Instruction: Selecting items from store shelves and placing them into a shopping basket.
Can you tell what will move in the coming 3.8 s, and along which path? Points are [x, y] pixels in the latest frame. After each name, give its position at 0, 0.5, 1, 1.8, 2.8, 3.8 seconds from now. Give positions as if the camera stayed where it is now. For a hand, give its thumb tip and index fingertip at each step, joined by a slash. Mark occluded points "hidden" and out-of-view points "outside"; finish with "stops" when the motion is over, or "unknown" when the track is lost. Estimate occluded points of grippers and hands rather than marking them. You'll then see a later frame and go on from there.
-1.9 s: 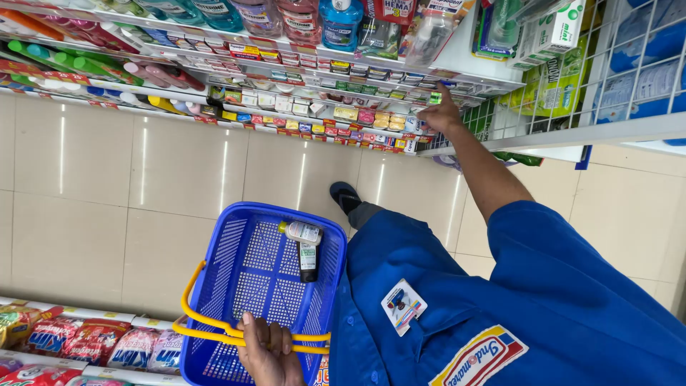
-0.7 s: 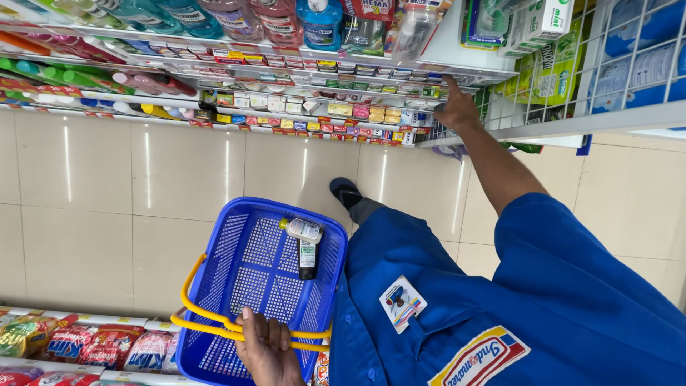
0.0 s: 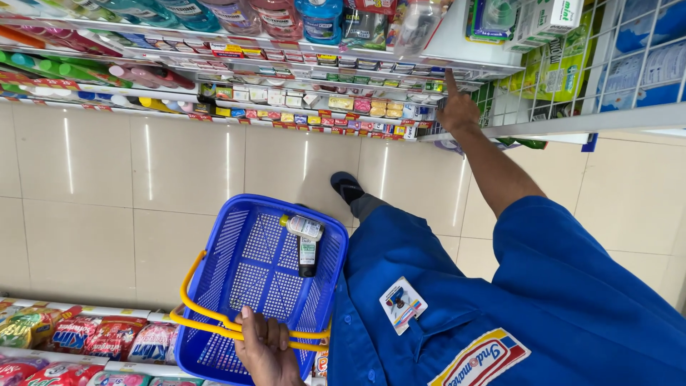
right hand: [439, 118]/[453, 69] [437, 116]/[450, 70] [439, 112]/[453, 67] [441, 109]/[453, 63] [441, 112]/[461, 65] [446, 125]/[469, 76]

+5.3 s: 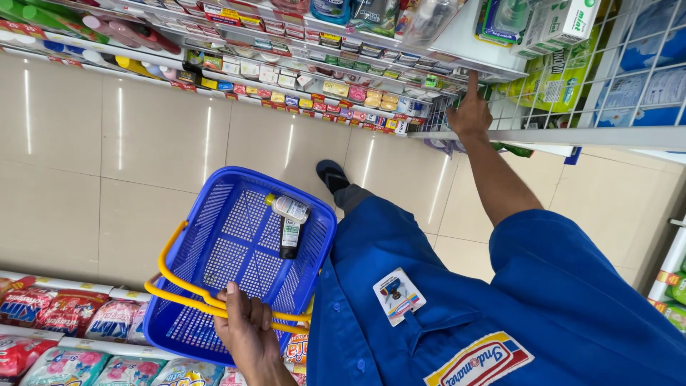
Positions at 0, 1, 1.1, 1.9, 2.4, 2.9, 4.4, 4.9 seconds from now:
right hand: [449, 111]/[476, 67] [453, 106]/[484, 68] [453, 106]/[484, 68] [468, 90]/[477, 70] [454, 84]/[475, 84] [457, 83]/[466, 85] [497, 86]/[496, 78] [454, 112]/[465, 99]

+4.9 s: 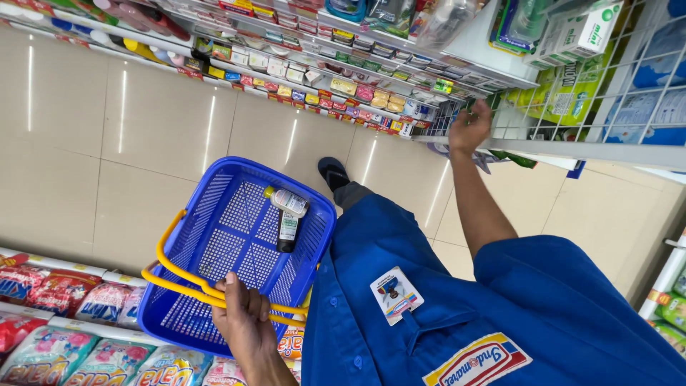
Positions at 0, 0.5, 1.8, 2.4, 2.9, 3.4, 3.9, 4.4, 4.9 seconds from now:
blue shopping basket with yellow handles: [238, 255] [231, 266] [108, 310] outside outside outside outside outside outside
black tube with white label: [287, 231] [275, 238] [161, 288] outside outside outside outside outside outside
small clear bottle with yellow cap: [287, 200] [271, 209] [157, 257] outside outside outside outside outside outside
left hand: [226, 278]/[229, 286] [226, 291]/[230, 301] [94, 317]/[101, 328] outside outside outside outside outside outside
right hand: [465, 113]/[478, 100] [419, 97]/[429, 51] [255, 190]/[253, 171] [55, 264]/[46, 254] outside outside outside outside outside

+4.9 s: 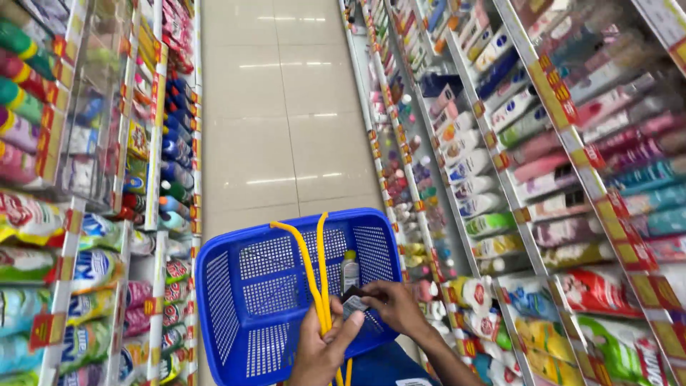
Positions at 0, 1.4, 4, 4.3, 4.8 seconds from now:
blue shopping basket with yellow handles: [295, 292] outside outside outside outside
black tube with white label: [355, 303] outside hidden hidden hidden
small clear bottle with yellow cap: [349, 272] outside outside outside outside
left hand: [360, 319]/[344, 311] outside outside outside outside
right hand: [362, 305]/[360, 297] outside outside outside outside

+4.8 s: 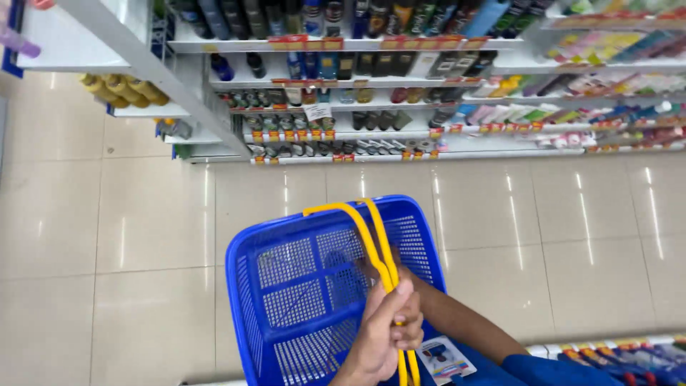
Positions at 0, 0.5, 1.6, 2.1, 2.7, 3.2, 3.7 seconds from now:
blue shopping basket with yellow handles: [327, 295] [597, 308] outside outside outside outside outside
small clear bottle with yellow cap: [390, 254] [520, 322] outside outside outside outside outside
left hand: [398, 281]/[404, 290] outside outside outside outside outside outside
right hand: [360, 260]/[357, 236] [497, 311]/[510, 288] outside outside outside outside outside

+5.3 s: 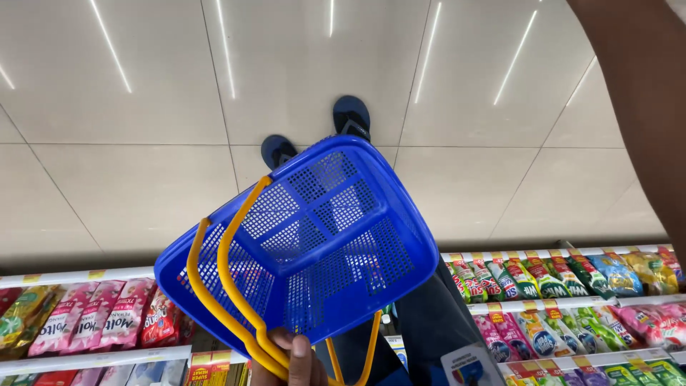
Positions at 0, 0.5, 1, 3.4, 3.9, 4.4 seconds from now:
blue shopping basket with yellow handles: [300, 244] [285, 234] [321, 236] [314, 230] [322, 229] [327, 233]
left hand: [300, 343]/[287, 344] [306, 344]/[290, 349] [316, 343]/[303, 346] [336, 323]/[325, 328] [348, 321]/[335, 325] [347, 331]/[333, 333]

